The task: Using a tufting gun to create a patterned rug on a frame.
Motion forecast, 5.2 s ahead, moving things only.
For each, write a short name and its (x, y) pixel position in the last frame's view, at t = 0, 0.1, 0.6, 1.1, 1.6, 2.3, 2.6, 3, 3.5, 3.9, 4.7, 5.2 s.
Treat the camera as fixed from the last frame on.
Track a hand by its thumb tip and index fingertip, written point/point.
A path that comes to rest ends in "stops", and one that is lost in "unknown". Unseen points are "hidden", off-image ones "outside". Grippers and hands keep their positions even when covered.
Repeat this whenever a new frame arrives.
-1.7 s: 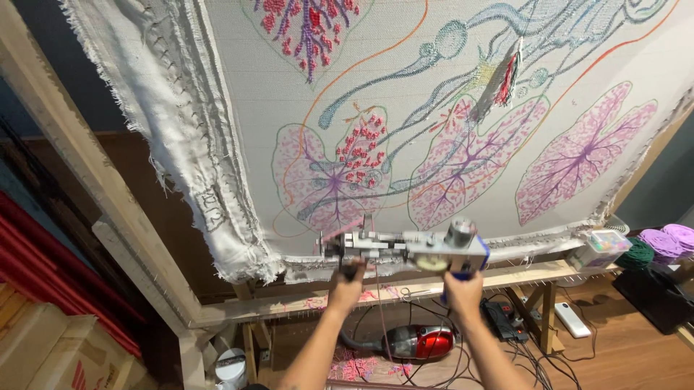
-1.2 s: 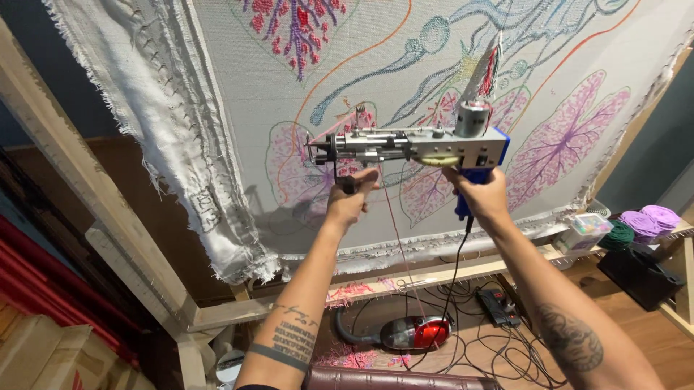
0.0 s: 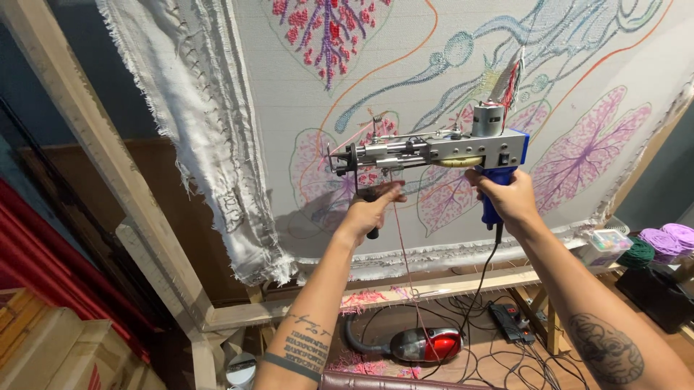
silver and blue tufting gun: (447, 152) (446, 153) (439, 193) (447, 203) (446, 205) (447, 208) (446, 210) (446, 191) (454, 196) (471, 214) (468, 236) (448, 229)
pink yarn strand: (401, 244) (400, 246) (398, 257) (402, 261) (404, 262) (403, 265) (401, 266) (393, 265) (395, 268) (418, 262) stops
left hand: (396, 190)/(403, 187) (389, 180)/(397, 182) (399, 207)/(404, 207) (400, 215)/(408, 215) (403, 217)/(410, 218) (401, 223)/(408, 222) (400, 225)/(406, 224) (386, 225)/(398, 219) (385, 220)/(402, 218) (410, 225)/(396, 241) (405, 238)/(392, 248) (392, 224)/(380, 236)
right hand: (465, 174)/(479, 178) (463, 177)/(474, 180) (371, 165)/(367, 151) (363, 181)/(357, 181) (369, 175)/(363, 178) (367, 174)/(364, 179) (370, 182)/(358, 172) (462, 144)/(464, 121) (496, 232)/(472, 228) (496, 258)/(493, 250) (489, 286)/(487, 272) (463, 275)/(472, 272)

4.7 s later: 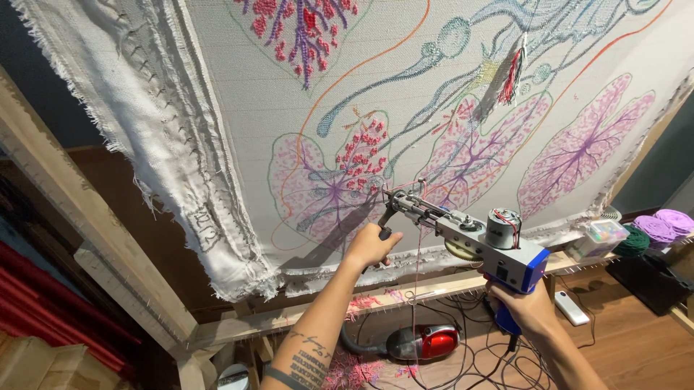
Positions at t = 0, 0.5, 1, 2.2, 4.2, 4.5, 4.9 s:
silver and blue tufting gun: (468, 236) (446, 226) (426, 218) (510, 238) (395, 279) (380, 363) (377, 384)
pink yarn strand: (416, 271) (417, 266) (404, 258) hidden hidden hidden outside
left hand: (399, 238)/(385, 250) (384, 221)/(371, 234) (373, 206)/(361, 213) (378, 192)/(373, 185) unknown
right hand: (492, 291)/(488, 275) (463, 278)/(472, 274) (437, 269)/(442, 271) (532, 299)/(535, 282) (475, 279)/(439, 270) (454, 291)/(431, 305) (432, 319)/(421, 326)

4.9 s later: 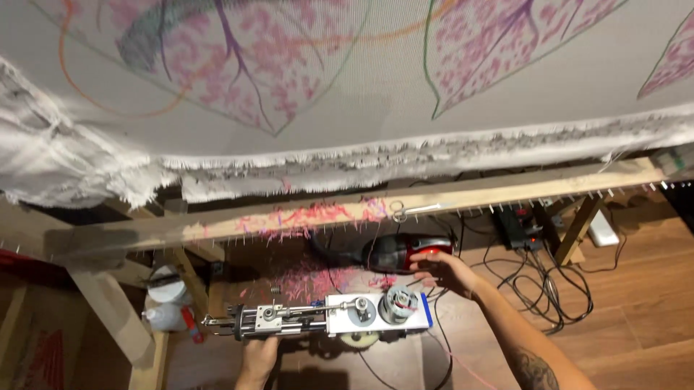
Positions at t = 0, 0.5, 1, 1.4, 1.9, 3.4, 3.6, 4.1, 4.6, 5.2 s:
silver and blue tufting gun: (342, 315) (328, 321) (328, 261) (373, 234) (374, 225) hidden hidden hidden hidden hidden
pink yarn strand: (461, 363) (385, 246) (347, 181) (338, 77) hidden hidden hidden hidden hidden hidden
left hand: (276, 334)/(273, 320) (277, 350)/(275, 345) (272, 290)/(272, 285) (280, 219)/(268, 200) (290, 119)/(271, 108) unknown
right hand: (432, 252)/(413, 258) (387, 236)/(380, 241) (360, 158)/(355, 173) (360, 74)/(369, 108) outside unknown

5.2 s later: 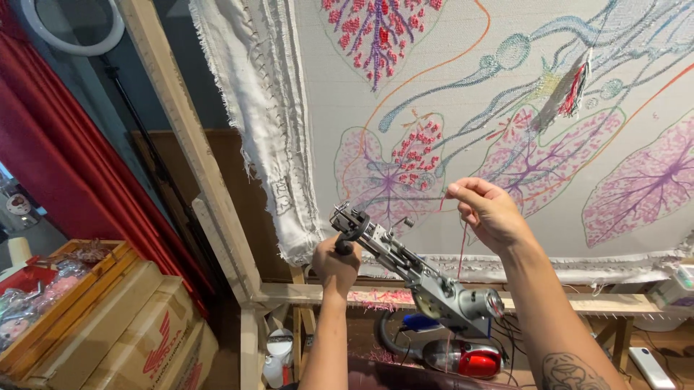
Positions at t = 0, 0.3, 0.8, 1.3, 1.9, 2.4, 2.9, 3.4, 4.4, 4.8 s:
silver and blue tufting gun: (425, 287) (424, 266) (420, 266) (419, 272) (408, 309) (391, 327) (416, 309) (395, 295) (379, 288) (381, 291)
small metal scissors: (458, 304) (458, 304) (458, 304) (458, 304) (458, 304) (458, 304) (458, 304) (458, 304) (463, 308) (478, 307)
pink yarn strand: (463, 249) (460, 240) (437, 316) (412, 223) (449, 247) (437, 240) (416, 225) (411, 244) (387, 239) (388, 243)
left hand: (353, 247)/(350, 259) (349, 240)/(349, 258) (347, 246)/(346, 265) (346, 251)/(344, 271) (353, 250)/(352, 254) (369, 228)/(376, 230) (419, 220)/(419, 221) (408, 208)/(414, 213) (385, 206)/(390, 212) (384, 207)/(388, 213)
right hand: (453, 188)/(454, 183) (450, 196)/(449, 190) (429, 217)/(429, 206) (424, 225)/(424, 216) (439, 203)/(440, 188) (432, 194)/(435, 177) (440, 205)/(444, 193) (462, 319)/(465, 310) (453, 318)/(451, 319) (466, 310)/(468, 316)

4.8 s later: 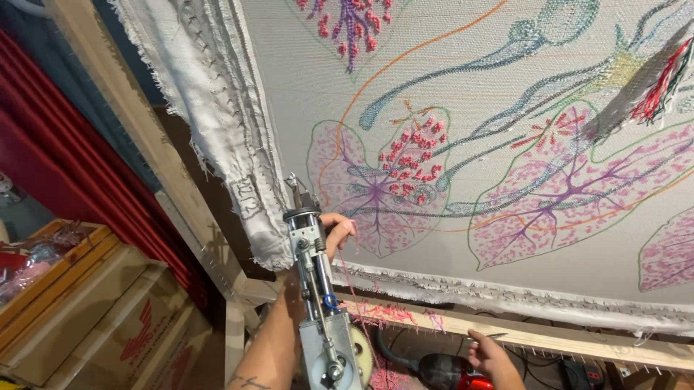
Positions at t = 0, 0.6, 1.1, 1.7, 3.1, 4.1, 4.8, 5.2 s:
silver and blue tufting gun: (325, 338) (336, 334) (337, 338) (352, 364) (342, 315) (357, 340) (352, 380) (339, 379)
small metal scissors: (481, 336) (384, 326) (353, 382) outside (467, 327) hidden hidden hidden
pink yarn strand: (347, 273) (348, 264) (352, 268) (378, 253) (362, 287) (371, 274) (348, 261) (383, 274)
left hand: (349, 225)/(353, 233) (356, 225)/(359, 231) (362, 226)/(365, 233) (373, 243)/(376, 248) (369, 250)/(370, 259) (368, 272)/(372, 275) (343, 257)/(350, 260) (310, 267)/(312, 260)
right hand: (471, 330)/(472, 338) (416, 319)/(391, 306) (430, 311)/(383, 339) (419, 312)/(389, 329) (489, 338)/(485, 327) (373, 283)/(366, 281) (355, 275)/(344, 250) (381, 241)/(378, 232)

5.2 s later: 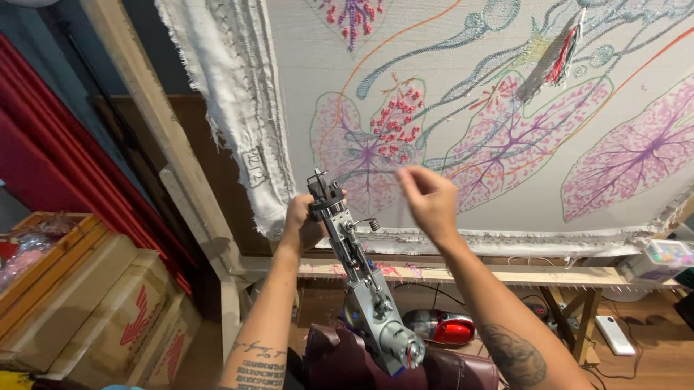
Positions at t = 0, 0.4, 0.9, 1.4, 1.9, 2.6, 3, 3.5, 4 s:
silver and blue tufting gun: (367, 295) (349, 301) (354, 302) (356, 308) stops
pink yarn strand: (401, 200) (416, 280) (398, 311) (410, 323) (407, 322) (414, 336) (394, 289) (394, 297) (396, 299)
left hand: (334, 212)/(333, 209) (309, 236)/(305, 235) (309, 250)/(296, 247) (314, 249)/(301, 251) (315, 251)/(303, 250) (319, 251)/(306, 250) (323, 252)/(310, 252) (323, 252)/(309, 254) (330, 255)/(313, 256)
right hand: (398, 176)/(395, 170) (404, 229)/(402, 211) (383, 269)/(378, 264) (384, 271)/(378, 267) (387, 272)/(382, 255) (383, 261)/(381, 253) (397, 245)/(393, 234) (385, 246)/(382, 235) (390, 236)/(383, 230)

